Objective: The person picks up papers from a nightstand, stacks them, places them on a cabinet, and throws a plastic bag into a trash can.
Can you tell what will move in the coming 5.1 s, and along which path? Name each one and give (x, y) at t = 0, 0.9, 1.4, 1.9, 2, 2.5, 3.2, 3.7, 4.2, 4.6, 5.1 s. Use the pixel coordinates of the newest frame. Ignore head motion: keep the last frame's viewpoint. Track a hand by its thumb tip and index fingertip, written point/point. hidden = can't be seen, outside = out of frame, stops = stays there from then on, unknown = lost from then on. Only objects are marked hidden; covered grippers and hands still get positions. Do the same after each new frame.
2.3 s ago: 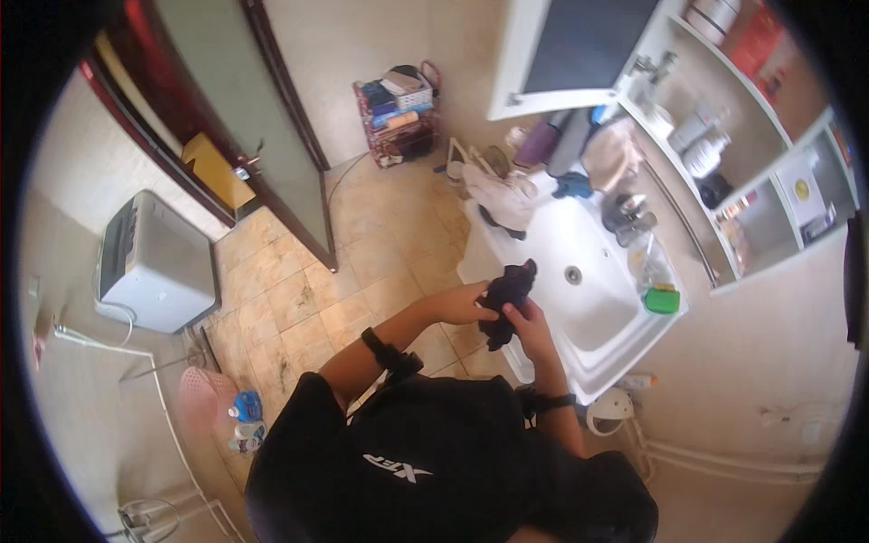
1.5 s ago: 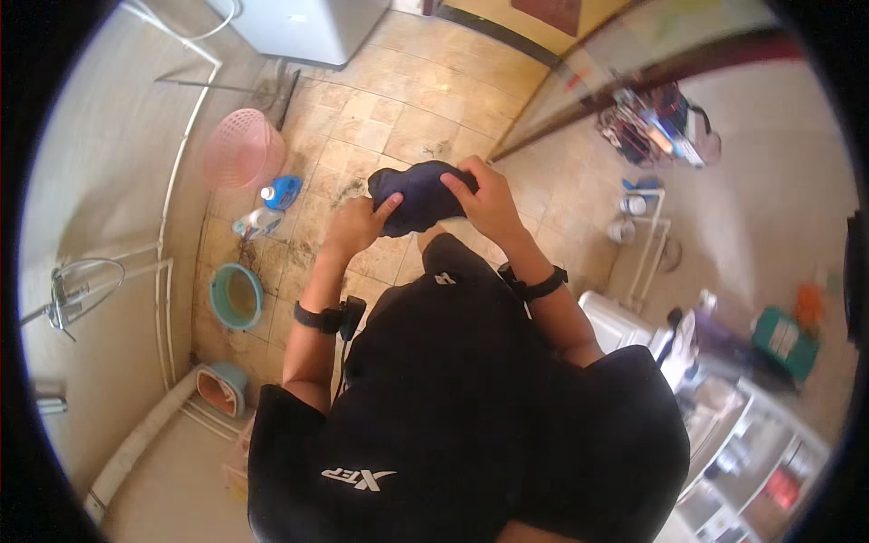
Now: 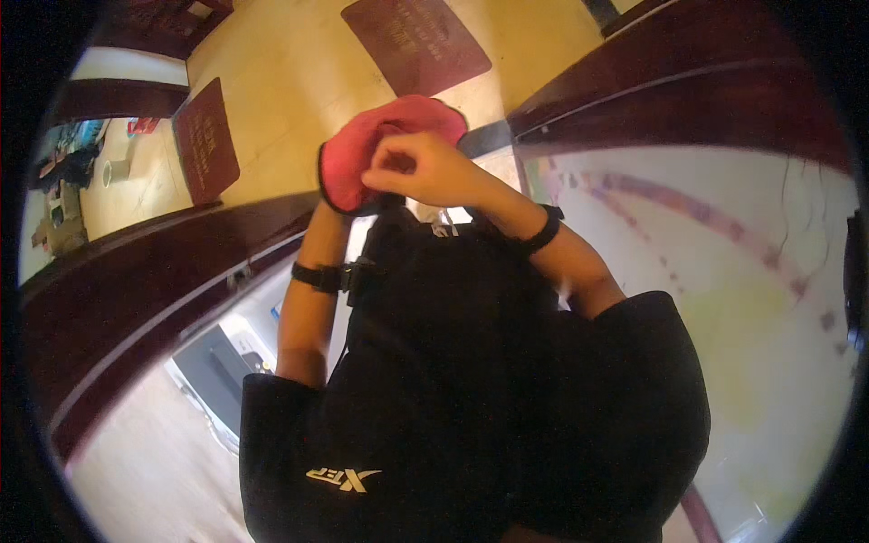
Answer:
pink and navy cleaning cloth: (373, 143) outside outside hidden hidden hidden hidden hidden (813, 152) (814, 205) (817, 248)
left hand: (385, 135)/(401, 115) outside outside outside outside unknown
right hand: (370, 179)/(380, 173) outside unknown

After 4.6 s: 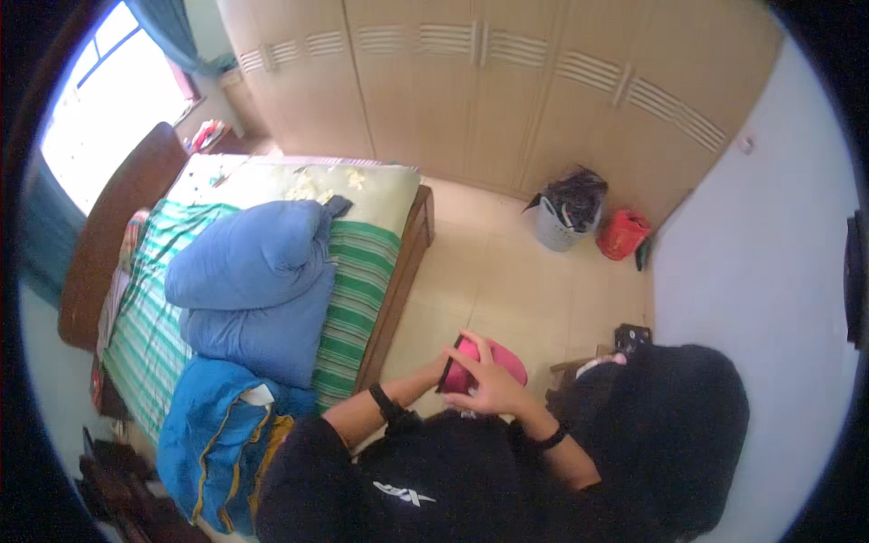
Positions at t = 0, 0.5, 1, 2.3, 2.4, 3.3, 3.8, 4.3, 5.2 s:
pink and navy cleaning cloth: (474, 367) (450, 188) (480, 116) (307, 93) (298, 94) (222, 108) (210, 103) (192, 110) (179, 116)
left hand: (489, 353)/(504, 343) (447, 182)/(447, 184) (489, 116)/(499, 118) (315, 95)/(311, 96) (303, 100)/(301, 99) (233, 106)/(232, 106) (213, 104)/(214, 102) (198, 108)/(198, 107) (186, 111)/(185, 113)
right hand: (451, 393)/(449, 343) (451, 206)/(435, 185) (489, 103)/(491, 84) (307, 81)/(308, 86) (293, 83)/(299, 88) (221, 102)/(225, 102) (203, 102)/(207, 104) (190, 109)/(192, 110) (179, 114)/(181, 113)

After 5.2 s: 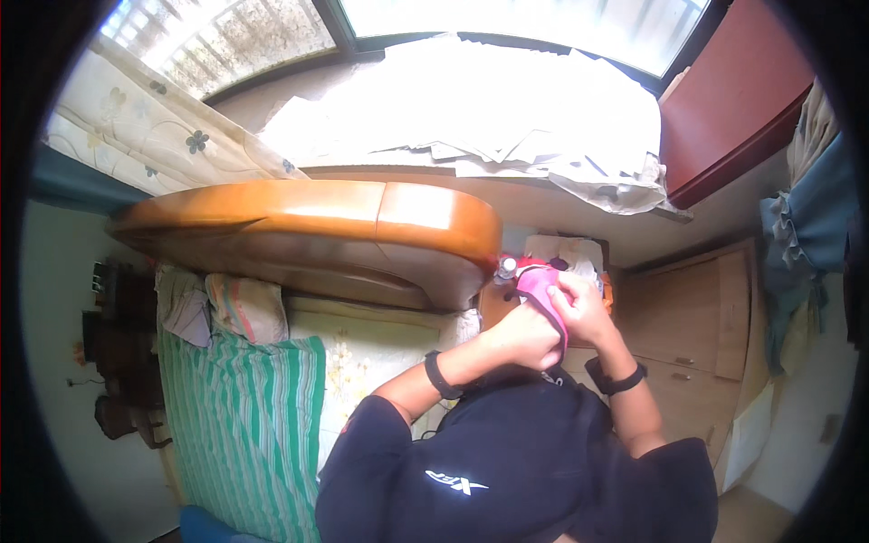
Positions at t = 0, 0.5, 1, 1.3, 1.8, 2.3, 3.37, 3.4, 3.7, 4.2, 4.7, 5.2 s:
pink and navy cleaning cloth: (540, 293) (555, 284) (550, 284) (556, 252) (346, 218) (305, 249) (327, 214) (326, 213) (325, 218) (325, 212) (327, 210) (334, 205)
stack of white papers: (597, 111) (597, 111) (597, 111) (597, 111) (597, 111) (597, 111) (597, 111) (597, 111) (615, 111) (596, 89) (602, 75) (613, 104)
left hand: (552, 347)/(549, 337) (568, 326)/(581, 320) (573, 314)/(586, 300) (585, 272)/(600, 250) (363, 216)/(341, 205) (315, 215)/(303, 217) (357, 170)/(338, 180) (358, 169)/(339, 180) (358, 172)/(340, 181) (356, 170)/(341, 178) (360, 169)/(343, 177) (366, 160)/(349, 168)
right hand: (550, 288)/(560, 289) (564, 248)/(570, 263) (567, 246)/(571, 260) (596, 226)/(590, 222) (581, 240)/(582, 239) (591, 238)/(593, 231) (652, 131)/(663, 121) (653, 129)/(665, 122) (647, 113)/(639, 116) (606, 92)/(608, 94) (606, 85)/(612, 82) (621, 115)/(626, 110)

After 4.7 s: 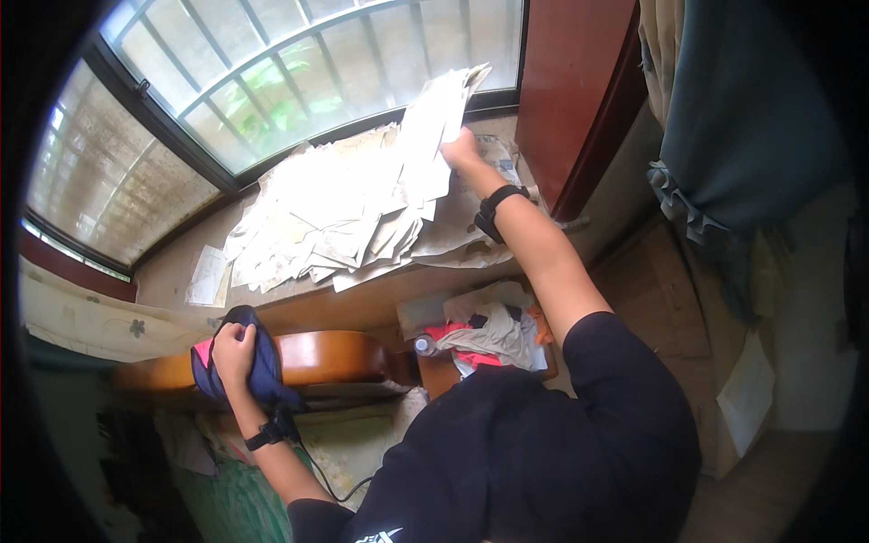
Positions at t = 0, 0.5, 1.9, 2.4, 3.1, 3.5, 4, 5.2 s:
stack of white papers: (434, 129) (452, 155) (439, 154) (460, 148) (487, 245) (502, 335) (565, 406) (550, 448)
left hand: (250, 324)/(243, 332) (250, 317)/(244, 325) (253, 321)/(246, 331) (252, 321)/(244, 329) (238, 321)/(233, 320) (306, 413)/(309, 413) (505, 402)/(512, 387) (530, 420)/(523, 417)
right hand: (441, 138)/(450, 129) (467, 160)/(474, 150) (447, 147)/(447, 152) (475, 148)/(487, 147) (532, 255)/(539, 245) (550, 349)/(559, 331) (586, 430)/(591, 414) (566, 454)/(560, 451)

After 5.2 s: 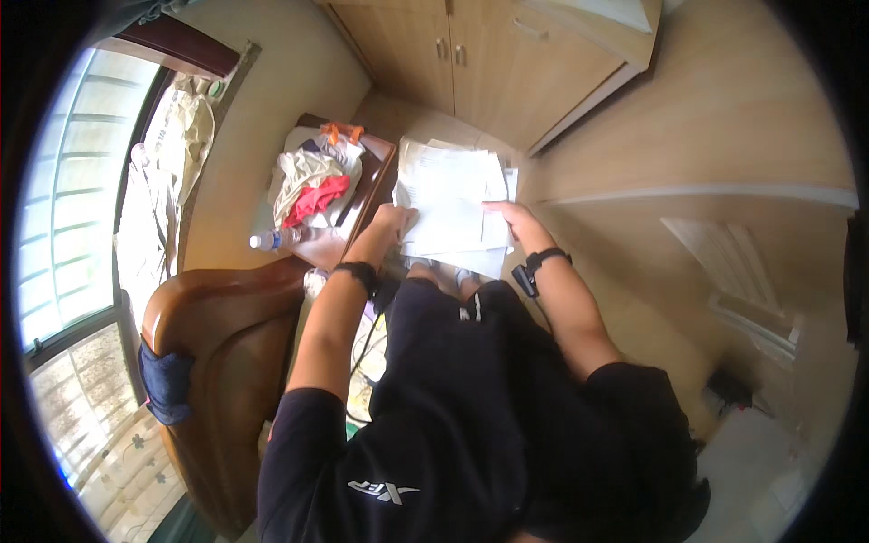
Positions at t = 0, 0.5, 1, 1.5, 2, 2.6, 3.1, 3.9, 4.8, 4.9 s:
stack of white papers: (454, 206) (461, 182) (449, 150) (442, 100) (470, 0) outside outside outside stops
left hand: (415, 202)/(411, 206) (416, 213)/(417, 207) (399, 210)/(402, 197) (401, 152)/(407, 132) (452, 54)/(459, 43) outside (593, 9)/(596, 20) (273, 100)/(281, 110) (150, 150)/(148, 158) (150, 149)/(148, 156)
right hand: (482, 198)/(478, 201) (498, 201)/(498, 195) (496, 196)/(499, 180) (498, 144)/(503, 132) (644, 116)/(601, 82) (553, 130)/(544, 131) (540, 107)/(532, 109) (443, 87)/(444, 88) (363, 140)/(369, 136) (365, 143)/(370, 139)

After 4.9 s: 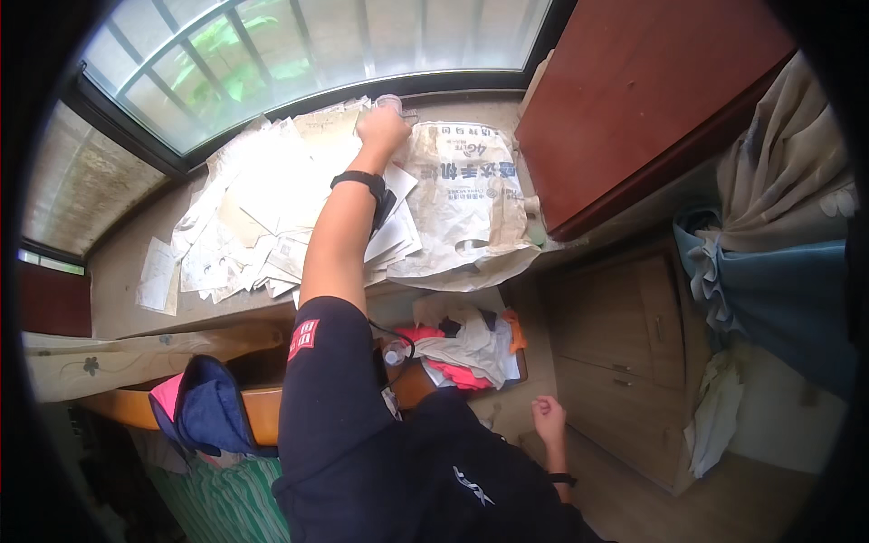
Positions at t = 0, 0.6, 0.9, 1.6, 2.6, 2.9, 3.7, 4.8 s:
pink-labeled plastic bottle: (388, 109) (390, 108) (393, 123) (388, 122) (628, 377) (603, 514) outside outside
left hand: (405, 123)/(390, 118) (405, 125)/(388, 111) (402, 121)/(383, 114) (403, 108)/(379, 110) (618, 379)/(615, 369) (605, 512)/(594, 508) outside outside
right hand: (535, 398)/(538, 396) (532, 410)/(535, 407) (532, 414)/(535, 411) (530, 407)/(533, 403) (579, 456)/(590, 448) outside outside outside

